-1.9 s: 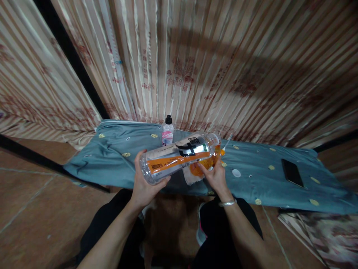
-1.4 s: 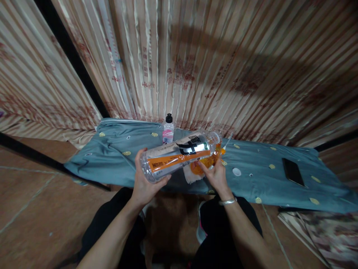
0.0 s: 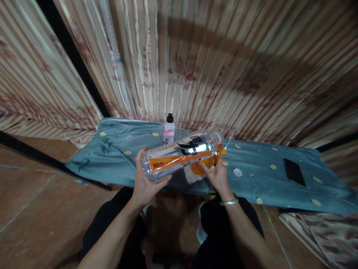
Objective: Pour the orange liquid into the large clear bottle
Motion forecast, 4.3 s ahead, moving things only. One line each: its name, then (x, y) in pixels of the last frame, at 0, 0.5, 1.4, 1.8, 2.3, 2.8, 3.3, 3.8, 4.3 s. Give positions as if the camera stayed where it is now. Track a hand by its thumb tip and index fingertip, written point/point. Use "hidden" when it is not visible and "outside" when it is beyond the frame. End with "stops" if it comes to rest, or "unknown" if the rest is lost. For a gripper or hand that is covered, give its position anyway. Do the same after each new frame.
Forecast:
right hand: (197, 160)/(209, 152) (197, 159)/(209, 152) (197, 160)/(210, 152) (197, 159)/(209, 152) (197, 159)/(209, 152) (198, 160)/(209, 151) (214, 157)/(211, 150) (213, 156)/(210, 150) (209, 163)/(208, 149)

